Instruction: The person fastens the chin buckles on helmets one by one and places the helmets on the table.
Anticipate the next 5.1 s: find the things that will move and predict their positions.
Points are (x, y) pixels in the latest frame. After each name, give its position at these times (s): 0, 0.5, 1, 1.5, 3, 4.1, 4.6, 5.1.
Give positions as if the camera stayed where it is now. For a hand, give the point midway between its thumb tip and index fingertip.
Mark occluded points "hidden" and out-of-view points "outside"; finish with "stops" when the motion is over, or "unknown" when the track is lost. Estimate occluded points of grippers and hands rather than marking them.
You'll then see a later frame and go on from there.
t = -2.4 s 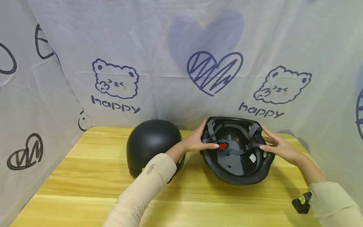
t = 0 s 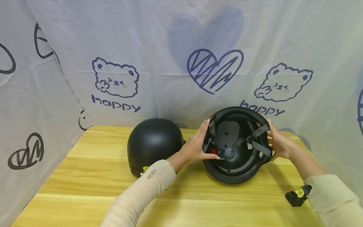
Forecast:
black helmet: (237, 145) (236, 146) (234, 146) (233, 143) (234, 133) (234, 130) (233, 139) (231, 147)
left hand: (211, 137) (207, 123) (206, 120) (203, 122) (204, 121) (204, 128) (205, 140) (204, 150)

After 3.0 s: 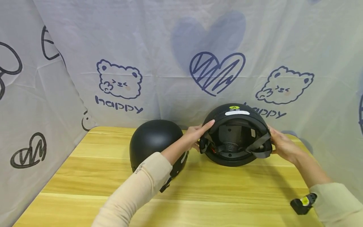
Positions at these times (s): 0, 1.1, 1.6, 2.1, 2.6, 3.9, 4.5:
black helmet: (235, 134) (235, 131) (235, 140) (233, 149) (230, 156) (229, 153) hidden
left hand: (206, 123) (206, 130) (207, 141) (206, 152) (203, 160) (204, 157) unknown

